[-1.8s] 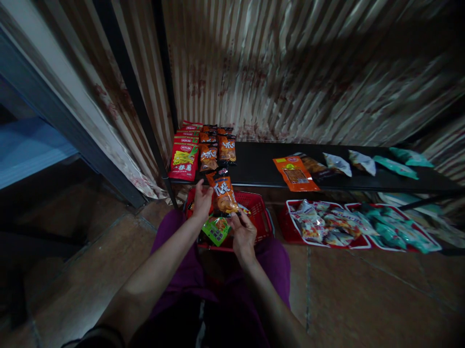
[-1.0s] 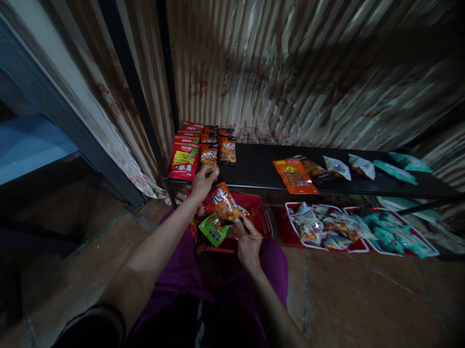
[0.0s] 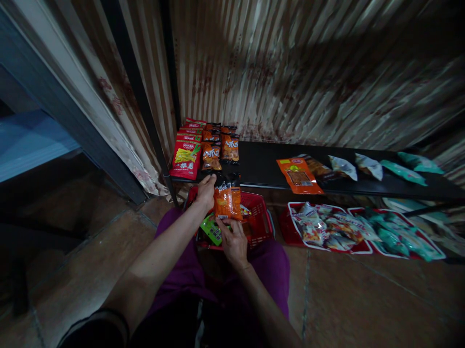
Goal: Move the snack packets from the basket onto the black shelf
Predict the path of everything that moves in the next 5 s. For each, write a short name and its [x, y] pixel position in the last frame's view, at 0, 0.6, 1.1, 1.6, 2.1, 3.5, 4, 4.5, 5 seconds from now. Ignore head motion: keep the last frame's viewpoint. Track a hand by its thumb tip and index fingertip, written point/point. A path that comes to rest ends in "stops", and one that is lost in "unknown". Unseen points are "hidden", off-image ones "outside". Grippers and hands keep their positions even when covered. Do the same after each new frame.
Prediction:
orange and black snack packet: [227, 197] [229, 206] [233, 208] [235, 209] [228, 200] [233, 196] [231, 196] stops
left hand: [215, 173]/[213, 174] [225, 180]/[223, 185] [229, 185]/[228, 187] [233, 203]/[232, 199] [225, 195]/[223, 193] [230, 215]/[224, 191] [230, 217]/[227, 192] [233, 218]/[227, 195] [234, 220]/[230, 199]
right hand: [224, 229]/[215, 220] [242, 185]/[244, 186] [249, 182]/[254, 187] [250, 180]/[253, 186] [237, 202]/[235, 201] [241, 211]/[243, 192] [238, 214]/[235, 193] [237, 205]/[234, 195] [238, 205]/[233, 195]

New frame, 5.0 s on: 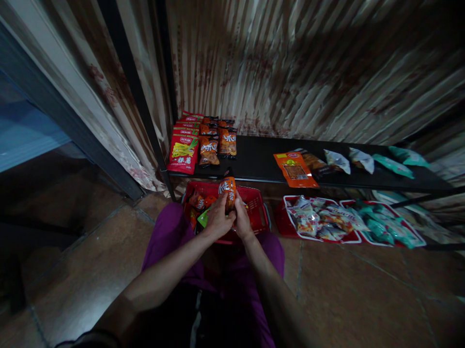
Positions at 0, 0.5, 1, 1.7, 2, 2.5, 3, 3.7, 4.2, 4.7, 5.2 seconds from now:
orange and black snack packet: [227, 190] [228, 191] [231, 193] [231, 191] [231, 194] [234, 181] [235, 149] [232, 150] stops
left hand: [233, 213]/[229, 193] [237, 222]/[237, 200] [223, 204]/[220, 199] [218, 209]/[218, 195] [220, 203]/[216, 193] [229, 186]/[223, 177] [232, 155]/[227, 144] [233, 158]/[226, 147] [232, 160]/[226, 150] [234, 161]/[230, 152] [233, 166]/[232, 155]
right hand: [237, 198]/[232, 189] [235, 202]/[234, 196] [237, 202]/[237, 194] [230, 208]/[233, 196] [231, 209]/[233, 198] [237, 193]/[237, 186] [239, 155]/[240, 152] [235, 158]/[238, 153] [235, 159]/[238, 152] [235, 158]/[239, 154] [236, 161]/[241, 156]

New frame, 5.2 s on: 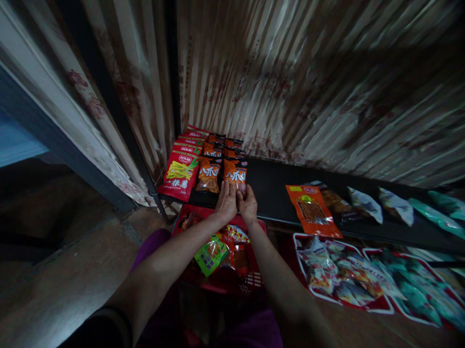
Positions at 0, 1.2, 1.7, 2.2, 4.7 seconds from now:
orange and black snack packet: hidden [195, 228] [203, 234] [215, 244] [219, 252]

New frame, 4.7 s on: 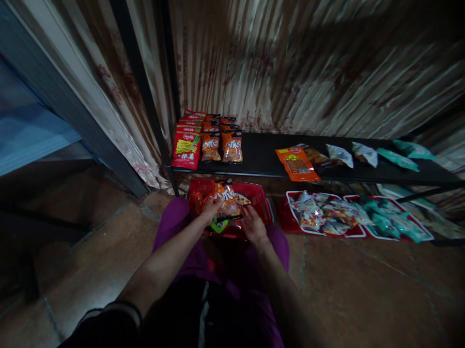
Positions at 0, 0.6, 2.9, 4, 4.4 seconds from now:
orange and black snack packet: [227, 201] [237, 205] [239, 193] [235, 184] [231, 189]
right hand: [247, 208]/[245, 206] [248, 181]/[250, 187] [246, 185]/[247, 185] [236, 205]/[241, 200] [234, 206]/[238, 199]

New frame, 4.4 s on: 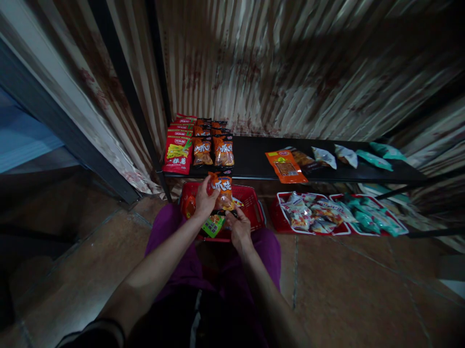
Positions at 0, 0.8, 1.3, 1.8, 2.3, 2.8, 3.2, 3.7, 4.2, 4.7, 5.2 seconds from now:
orange and black snack packet: [223, 193] [224, 196] [221, 198] [224, 196] [219, 199] [228, 209] [229, 210] [224, 211] [225, 210] [226, 211] [223, 204]
right hand: [226, 211]/[230, 203] [225, 215]/[228, 207] [224, 218]/[224, 210] [229, 221]/[223, 210] [230, 219]/[226, 207] [242, 186]/[243, 188] [241, 185]/[241, 189] [237, 190]/[236, 189] [235, 185]/[236, 186] [235, 185]/[234, 186] [228, 207]/[226, 203]

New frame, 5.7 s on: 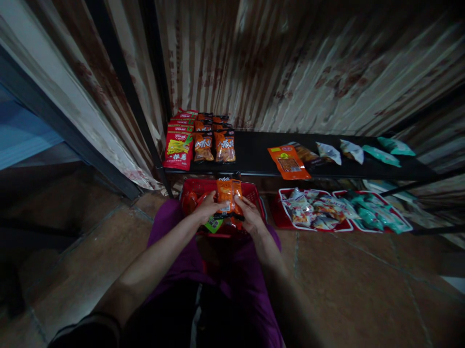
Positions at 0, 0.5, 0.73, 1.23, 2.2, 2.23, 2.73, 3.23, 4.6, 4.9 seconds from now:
right hand: [235, 196]/[234, 195] [232, 206]/[235, 205] [237, 205]/[241, 204] [238, 205]/[236, 206] unknown

